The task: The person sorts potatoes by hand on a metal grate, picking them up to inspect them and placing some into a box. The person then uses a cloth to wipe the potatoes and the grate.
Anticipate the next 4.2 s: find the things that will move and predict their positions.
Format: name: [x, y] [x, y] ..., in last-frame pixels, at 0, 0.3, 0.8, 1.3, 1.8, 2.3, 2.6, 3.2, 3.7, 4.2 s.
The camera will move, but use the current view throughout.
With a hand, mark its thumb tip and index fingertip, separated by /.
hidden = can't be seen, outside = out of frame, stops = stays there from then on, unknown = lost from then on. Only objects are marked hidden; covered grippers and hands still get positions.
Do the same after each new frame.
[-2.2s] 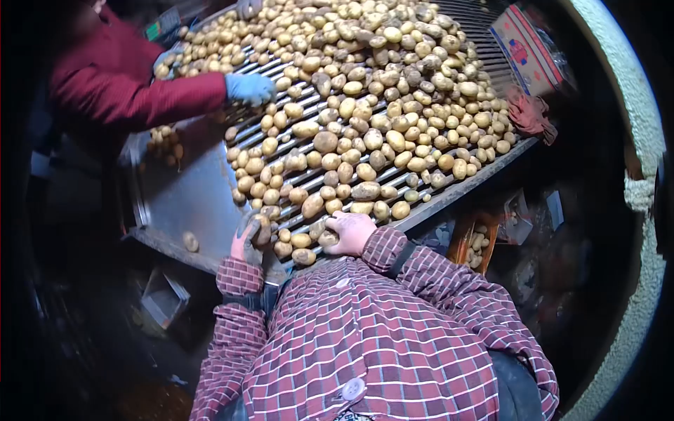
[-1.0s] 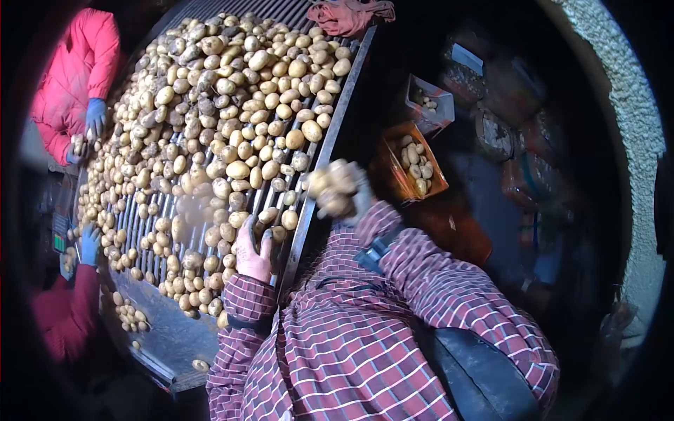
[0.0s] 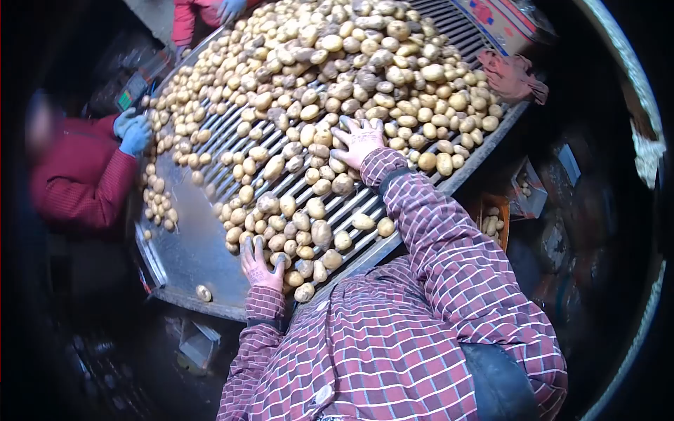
small yellow potato: hidden hidden hidden [254, 219] [181, 341] hidden hidden hidden hidden hidden
large dirty oblong potato: [321, 234] [321, 234] [321, 234] [321, 234] [321, 234] [332, 236] [264, 237] [315, 243] [433, 199] hidden
left hand: [282, 260]/[258, 237] [276, 254]/[252, 235] [269, 249]/[255, 235] [288, 230]/[273, 211] [182, 330]/[182, 330] [331, 249]/[332, 234] [248, 238]/[266, 227] [306, 243]/[310, 235] [317, 224]/[313, 214] [193, 230]/[186, 224]
right hand: [335, 153]/[336, 130] [326, 226]/[312, 203] [393, 202]/[392, 188] [395, 202]/[394, 188] [392, 199]/[391, 191] [396, 198]/[395, 188] [395, 198]/[394, 188] [306, 261]/[306, 229] [435, 199]/[441, 184] [482, 190]/[489, 182]

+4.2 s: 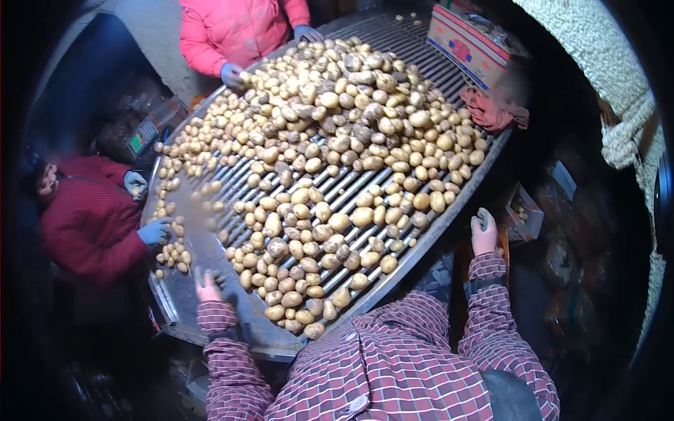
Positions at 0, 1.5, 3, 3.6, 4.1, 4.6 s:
small greenish potato: hidden hidden [394, 244] [323, 287] [320, 301] hidden
pale oval potato: hidden hidden [379, 241] [379, 241] [373, 242] [279, 295]
left hand: [207, 270]/[200, 264] [269, 301]/[267, 291] [291, 290]/[290, 280] [301, 277]/[323, 271] [333, 302]/[332, 275] [271, 296]/[280, 278]
right hand: [473, 218]/[480, 210] [380, 211]/[384, 195] [389, 247]/[393, 235] [340, 272]/[341, 249] [365, 254]/[372, 235] [308, 292]/[303, 261]

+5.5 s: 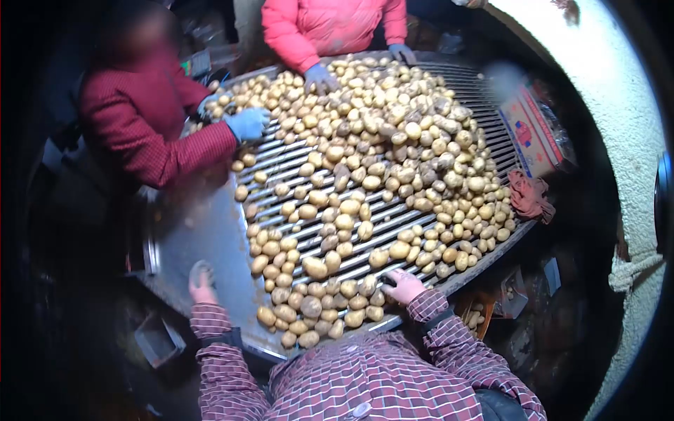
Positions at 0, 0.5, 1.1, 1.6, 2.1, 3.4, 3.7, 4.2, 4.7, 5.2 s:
large yellow potato: hidden hidden hidden hidden hidden [337, 272] [372, 307] [453, 327] hidden hidden
round blemished potato: hidden hidden hidden hidden hidden [308, 276] [336, 282] [332, 276] [318, 303] hidden
left hand: [202, 269]/[200, 262] [307, 200]/[297, 179] [324, 148]/[311, 135] [326, 181]/[325, 163] [305, 262]/[296, 237] [296, 281]/[286, 260] [336, 288]/[324, 267] [339, 285]/[327, 263] [324, 315]/[311, 290] [169, 352]/[165, 349]
right hand: [382, 286]/[385, 273] [366, 120]/[371, 113] [344, 104]/[358, 99] [348, 162]/[348, 151] [353, 268]/[353, 238] [341, 308]/[337, 290] [369, 320]/[371, 297] [466, 323]/[461, 320] [492, 303]/[488, 295] [419, 264]/[417, 257]

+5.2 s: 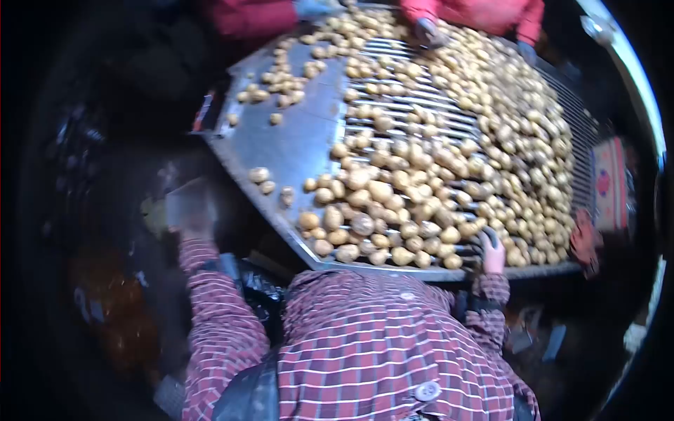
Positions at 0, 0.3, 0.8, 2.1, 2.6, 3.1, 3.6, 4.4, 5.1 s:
large tan potato: hidden hidden hidden [438, 191] [438, 217] hidden hidden hidden hidden
smooth oval potato: hidden hidden hidden hidden [368, 200] [485, 278] [456, 339] hidden hidden
left hand: [198, 213]/[195, 209] [267, 174]/[267, 160] [381, 200]/[378, 178] [383, 188]/[384, 175] [366, 178]/[373, 180] [415, 223]/[418, 212] [388, 205]/[398, 183] unknown
right hand: [482, 234]/[483, 227] [466, 228]/[476, 216] [456, 214]/[466, 199] [460, 187]/[442, 176] [466, 207]/[454, 201] [502, 268]/[491, 261] [470, 344]/[466, 338] [478, 226]/[484, 221] [480, 196]/[488, 191]

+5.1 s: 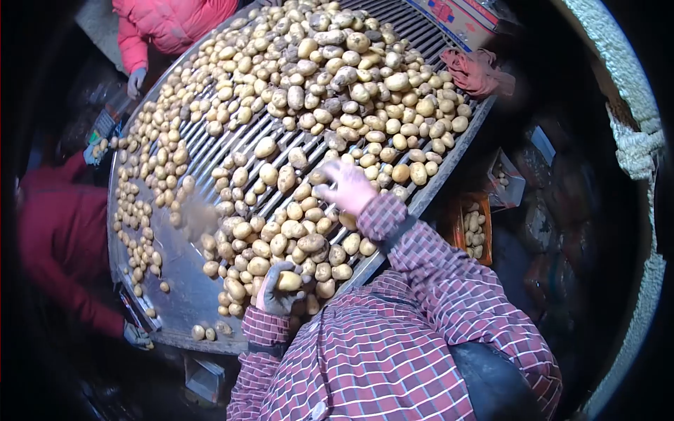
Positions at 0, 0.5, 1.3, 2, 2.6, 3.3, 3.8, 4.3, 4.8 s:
smooth yellow potato: [289, 281] hidden hidden [260, 163] [254, 162] stops
large mud-spotted potato: hidden [343, 139] [334, 139] [255, 132] [257, 140] stops
left hand: [274, 270]/[287, 264] [269, 265]/[268, 260] [265, 257]/[267, 252] [243, 144]/[256, 142] [240, 138]/[261, 142] [241, 143]/[260, 144] [241, 142]/[258, 141] stops
right hand: [318, 189]/[324, 170] [337, 155]/[339, 130] [329, 154]/[336, 130] [253, 145]/[259, 121] [253, 148]/[255, 129] stops

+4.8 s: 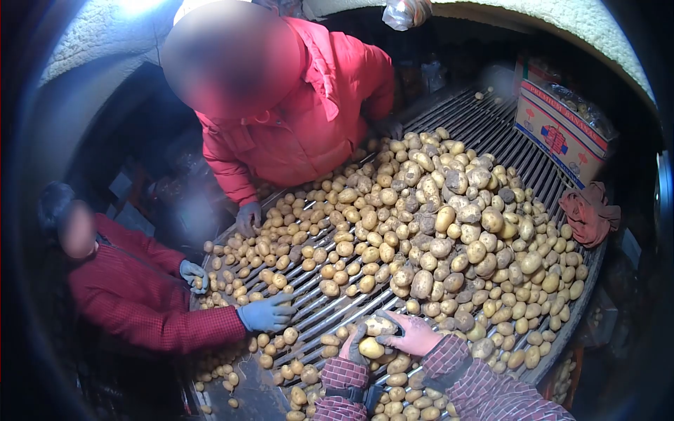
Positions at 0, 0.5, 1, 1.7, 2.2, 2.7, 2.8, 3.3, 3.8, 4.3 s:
smooth yellow potato: [371, 347] [371, 348] [369, 372] [419, 414] [405, 413] [391, 418] [384, 419] outside hidden hidden
large mud-spotted potato: [379, 325] [379, 326] [376, 342] [496, 384] [501, 395] [566, 379] hidden hidden hidden hidden
left hand: [360, 324]/[377, 321] [360, 326]/[373, 319] [370, 359]/[367, 331] [387, 407]/[417, 398] [391, 412]/[406, 404] [368, 415]/[389, 404] [355, 417]/[380, 405] outside outside outside/[417, 408]
right hand: [378, 341]/[380, 311] [379, 340]/[378, 311] [381, 352]/[376, 329] [508, 375]/[483, 380] [517, 389]/[497, 389] [565, 381]/[567, 375] [567, 373]/[563, 366] [507, 371]/[519, 352] stops

